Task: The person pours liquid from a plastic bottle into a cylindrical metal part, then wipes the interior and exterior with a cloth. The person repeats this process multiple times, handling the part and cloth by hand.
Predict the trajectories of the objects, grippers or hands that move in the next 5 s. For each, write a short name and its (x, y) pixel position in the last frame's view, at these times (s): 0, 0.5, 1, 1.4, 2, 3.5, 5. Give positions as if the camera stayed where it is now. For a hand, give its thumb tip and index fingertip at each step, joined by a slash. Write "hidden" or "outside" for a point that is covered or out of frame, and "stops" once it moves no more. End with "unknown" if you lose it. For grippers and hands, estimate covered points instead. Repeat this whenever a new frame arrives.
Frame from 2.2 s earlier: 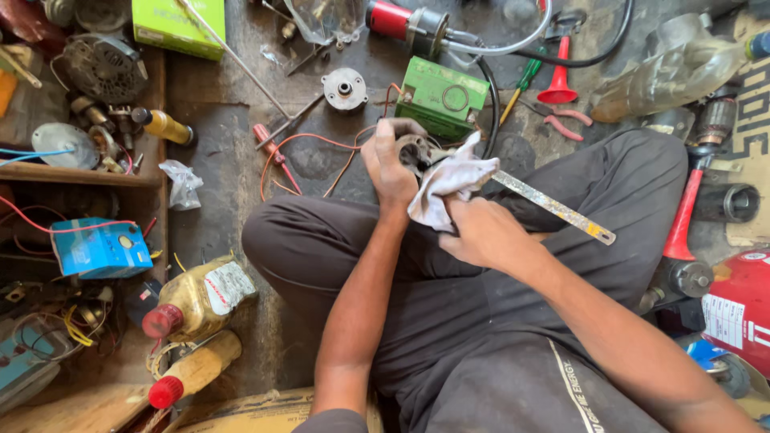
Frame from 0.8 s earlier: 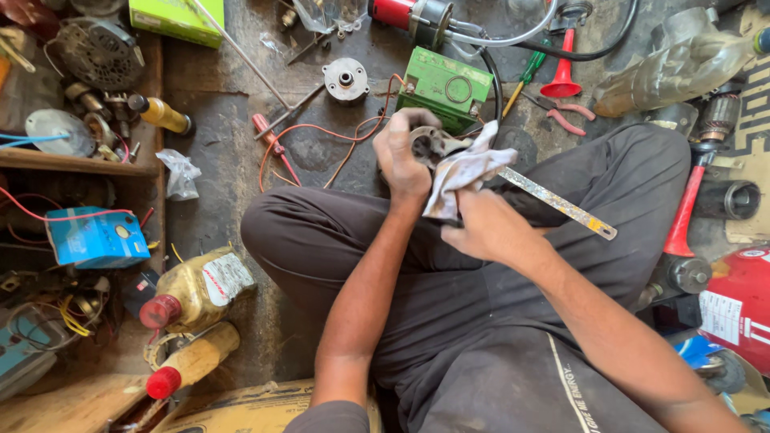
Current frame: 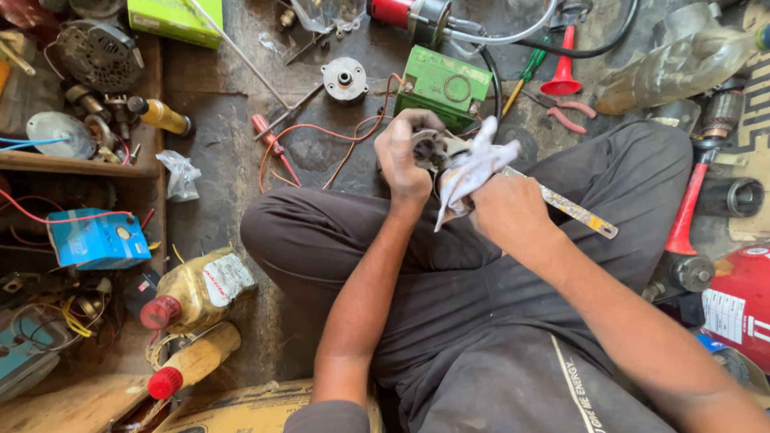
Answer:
white cloth rag: (474, 166) (508, 179) (542, 113) stops
left hand: (403, 126)/(437, 127) (336, 132)/(386, 119) (359, 111)/(407, 112) (371, 119)/(411, 118) (369, 118)/(408, 116) (367, 111)/(409, 114) (367, 110)/(409, 112)
right hand: (474, 204)/(482, 200) (490, 221)/(485, 218) (485, 228)/(498, 189) (435, 204)/(450, 151) (439, 196)/(453, 142) (437, 199)/(448, 168) (435, 202)/(454, 130)

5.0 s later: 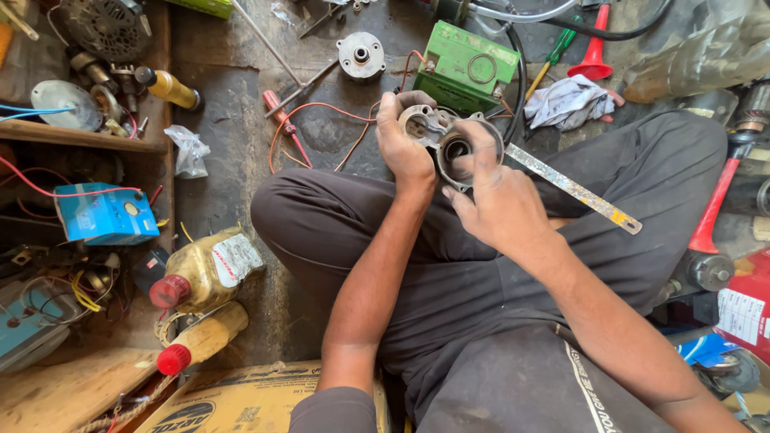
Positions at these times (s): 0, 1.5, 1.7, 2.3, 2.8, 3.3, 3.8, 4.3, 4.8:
grey cylindrical metal housing: (455, 142) (455, 143) (451, 140) (459, 143) (458, 147) (456, 151) (438, 144) (446, 139) (429, 149)
large plastic bottle with blue cap: (698, 63) (698, 63) (698, 63) (698, 63) (698, 63) (698, 63) (698, 63) (698, 63) outside
left hand: (379, 94)/(423, 97) (385, 90)/(429, 99) (381, 89)/(427, 98) (388, 89)/(431, 98) (387, 92)/(432, 101) (371, 91)/(429, 98) (357, 85)/(418, 93) (374, 80)/(421, 91) (364, 94)/(408, 105)
right hand: (447, 193)/(471, 117) (445, 195)/(470, 122) (445, 197)/(488, 116) (450, 196)/(469, 126) (449, 201)/(473, 134) (536, 184)/(568, 162) (735, 76)/(627, 72) (766, 25)/(651, 69) outside/(648, 10)

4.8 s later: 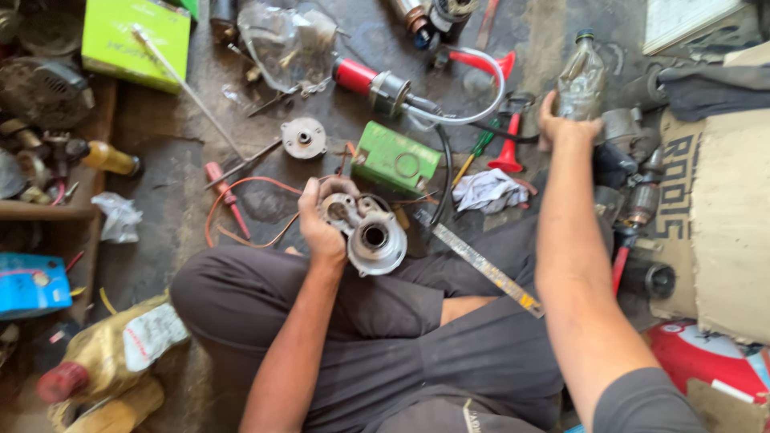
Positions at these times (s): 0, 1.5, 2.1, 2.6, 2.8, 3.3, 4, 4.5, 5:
large plastic bottle with blue cap: (581, 84) hidden outside outside outside (410, 413) outside outside (394, 428)
left hand: (307, 181)/(349, 192) (292, 187)/(332, 188) (303, 200)/(338, 198) (302, 199)/(340, 197) (305, 201)/(342, 196) (311, 197)/(347, 195) (304, 194)/(343, 190) stops
right hand: (606, 110)/(563, 117) (589, 228)/(570, 199) (502, 263)/(528, 225) (485, 278)/(545, 234) (482, 285)/(539, 240) (465, 287)/(507, 250) (451, 288)/(486, 250) (444, 293)/(486, 251) (443, 292)/(480, 250)

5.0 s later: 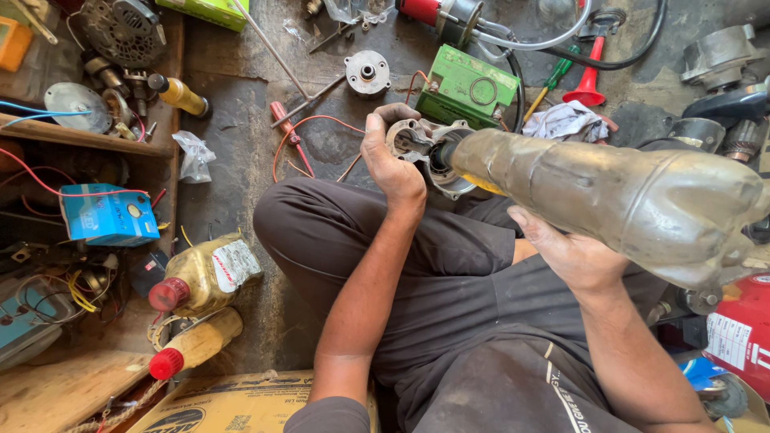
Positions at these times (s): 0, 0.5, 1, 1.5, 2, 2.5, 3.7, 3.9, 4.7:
grey cylindrical metal housing: (432, 153) (435, 155) (434, 150) (441, 151) (435, 143) (436, 147) (447, 152) (453, 151) (453, 154)
large plastic bottle with blue cap: (611, 195) (616, 198) (610, 207) (624, 122) (728, 58) (725, 78) (698, 92) stops
left hand: (367, 120)/(407, 113) (370, 119)/(410, 115) (374, 118)/(412, 113) (361, 115)/(401, 111) (357, 98)/(402, 99) (362, 100)/(407, 103) (384, 110)/(424, 114) stops
right hand: (518, 215)/(565, 165) (524, 213)/(563, 165) (515, 229)/(562, 170) (639, 128)/(620, 106) (733, 72)/(650, 73) (705, 91)/(681, 86) (440, 197)/(473, 162) (441, 195)/(460, 162) (446, 201)/(474, 155)

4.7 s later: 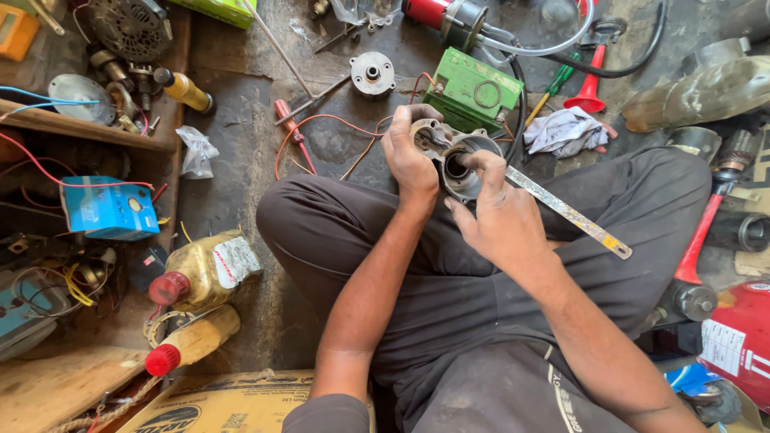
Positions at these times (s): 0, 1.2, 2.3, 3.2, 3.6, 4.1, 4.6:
left hand: (395, 109)/(432, 116) (407, 110)/(440, 118) (398, 110)/(434, 115) (404, 115)/(437, 119) (401, 117)/(434, 117) (415, 119)/(444, 121) (394, 119)/(431, 118)
right hand: (450, 201)/(479, 157) (452, 196)/(470, 161) (450, 193)/(474, 156) (458, 203)/(483, 152) (486, 182)/(507, 143) (459, 201)/(475, 161) (486, 209)/(496, 170)

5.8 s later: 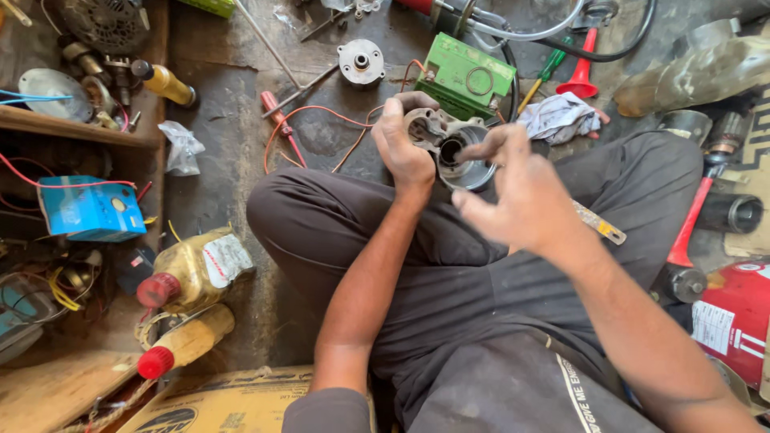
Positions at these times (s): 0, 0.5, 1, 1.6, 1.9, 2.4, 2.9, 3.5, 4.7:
grey cylindrical metal housing: (452, 147) (453, 148) (451, 150) (456, 142) (458, 143) (441, 139) (435, 141) (451, 144) (452, 124)
white cloth rag: (559, 118) (559, 118) (559, 118) (559, 118) (559, 118) (559, 118) (541, 115) (516, 151) (498, 122)
left hand: (387, 106)/(429, 107) (382, 100)/(425, 107) (382, 99)/(424, 106) (385, 98)/(427, 105) (388, 99)/(428, 106) (363, 96)/(403, 95) (364, 89)/(404, 96) (400, 92)/(437, 102) (403, 77)/(438, 86)
right hand: (462, 196)/(495, 144) (449, 202)/(454, 165) (445, 200)/(466, 156) (448, 198)/(462, 161) (448, 194)/(461, 162) (518, 175)/(556, 155) (548, 127)/(555, 115) (512, 173)/(509, 161) (459, 184)/(477, 123)

